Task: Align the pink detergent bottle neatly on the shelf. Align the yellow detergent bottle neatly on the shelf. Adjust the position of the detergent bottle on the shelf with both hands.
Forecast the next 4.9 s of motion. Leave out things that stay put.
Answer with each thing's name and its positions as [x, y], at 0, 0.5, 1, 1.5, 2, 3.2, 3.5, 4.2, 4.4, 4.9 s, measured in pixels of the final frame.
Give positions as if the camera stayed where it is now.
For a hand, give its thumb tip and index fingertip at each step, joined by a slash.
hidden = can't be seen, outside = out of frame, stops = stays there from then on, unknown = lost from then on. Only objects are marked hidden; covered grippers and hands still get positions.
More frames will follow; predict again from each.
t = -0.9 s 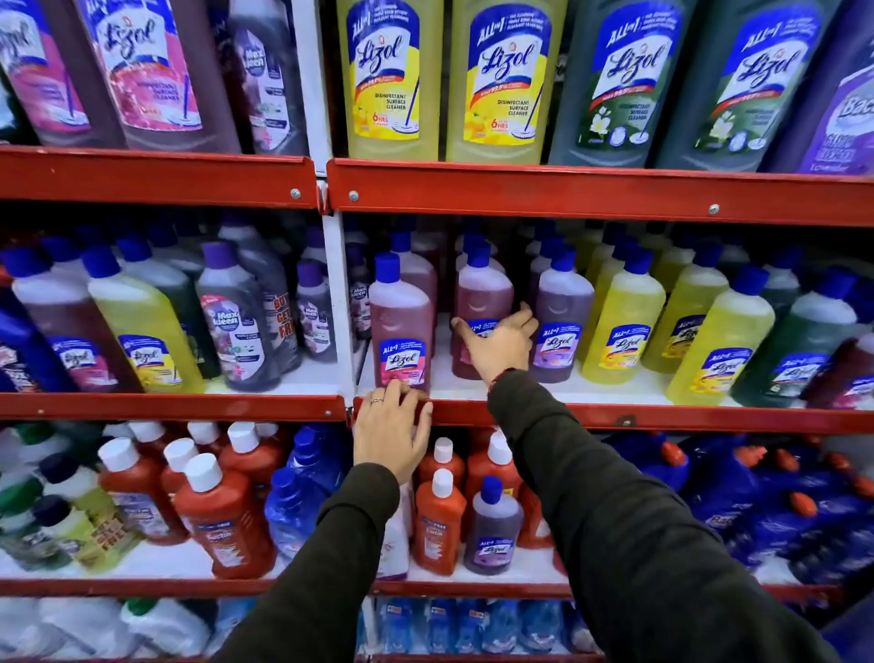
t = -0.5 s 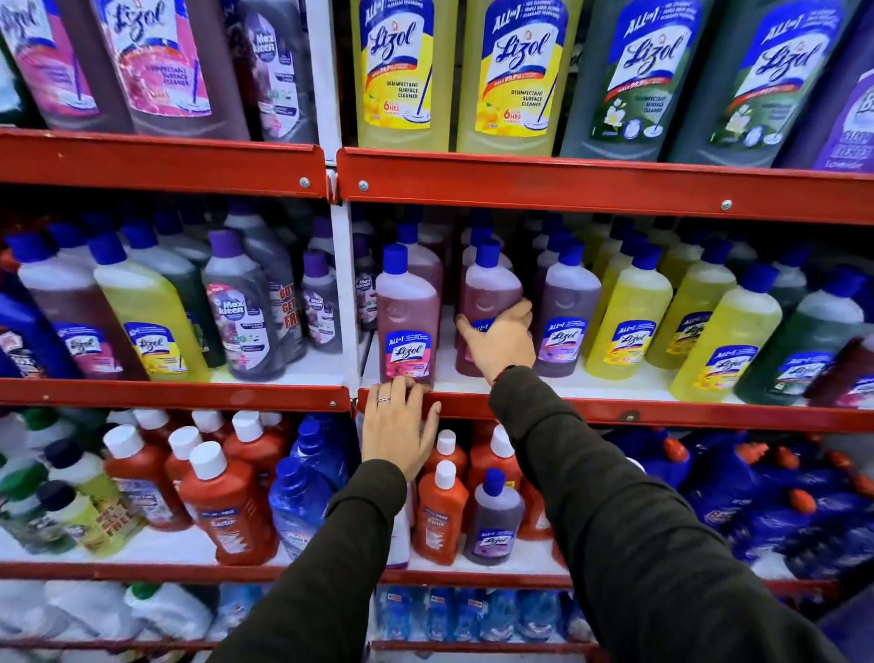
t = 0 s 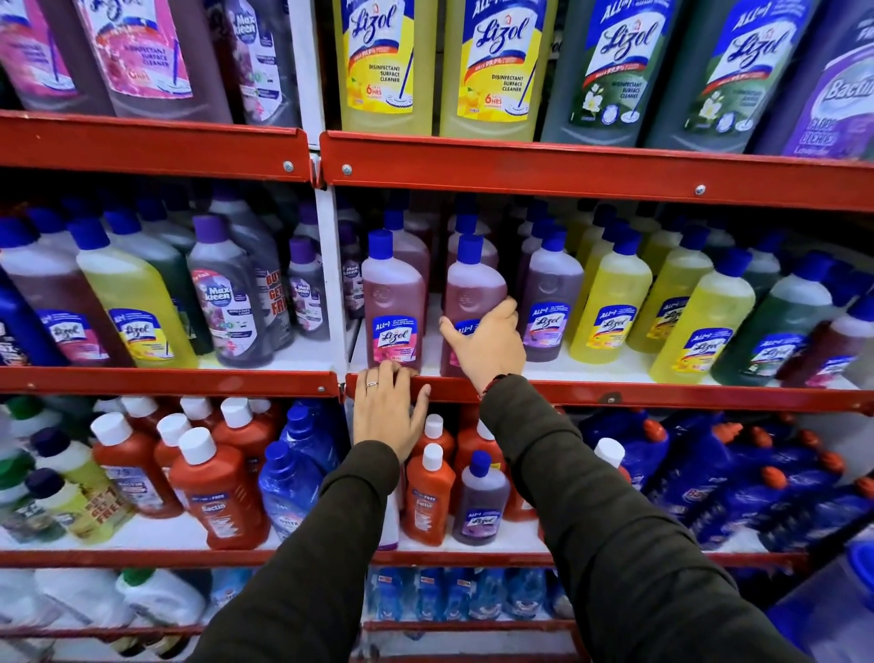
yellow Lizol bottle with blue cap: [612, 301] [612, 301] [612, 301] [612, 301] [616, 297] [619, 314] [623, 315] [633, 314] [642, 314] [633, 315]
left hand: [421, 392]/[402, 385] [424, 386]/[402, 387] [425, 388]/[404, 390] [426, 386]/[404, 389] [427, 385]/[404, 386] [416, 386]/[405, 382] [468, 380]/[466, 369] [626, 317]/[604, 298] [639, 322]/[614, 296] [621, 344]/[599, 317]
right hand: [441, 316]/[503, 302] [520, 291]/[585, 294] [516, 309]/[576, 296] [517, 325]/[575, 307] [597, 293]/[641, 303] [586, 334]/[638, 326] [619, 325]/[661, 323] [687, 325]/[650, 321] [691, 325]/[653, 322] [677, 346]/[666, 332]

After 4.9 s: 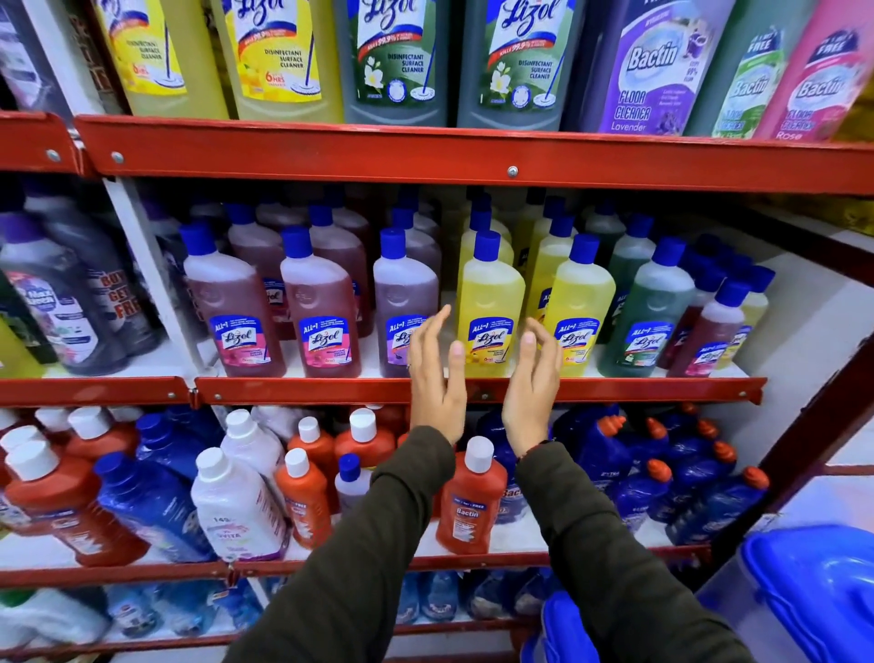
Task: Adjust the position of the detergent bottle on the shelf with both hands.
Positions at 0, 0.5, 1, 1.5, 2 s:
left hand: [455, 339]/[445, 310] [385, 315]/[370, 292] [392, 316]/[373, 290] [385, 335]/[371, 308] [282, 307]/[284, 286]
right hand: [528, 338]/[526, 324] [426, 309]/[437, 295] [423, 323]/[440, 301] [436, 340]/[441, 321] [348, 312]/[357, 299]

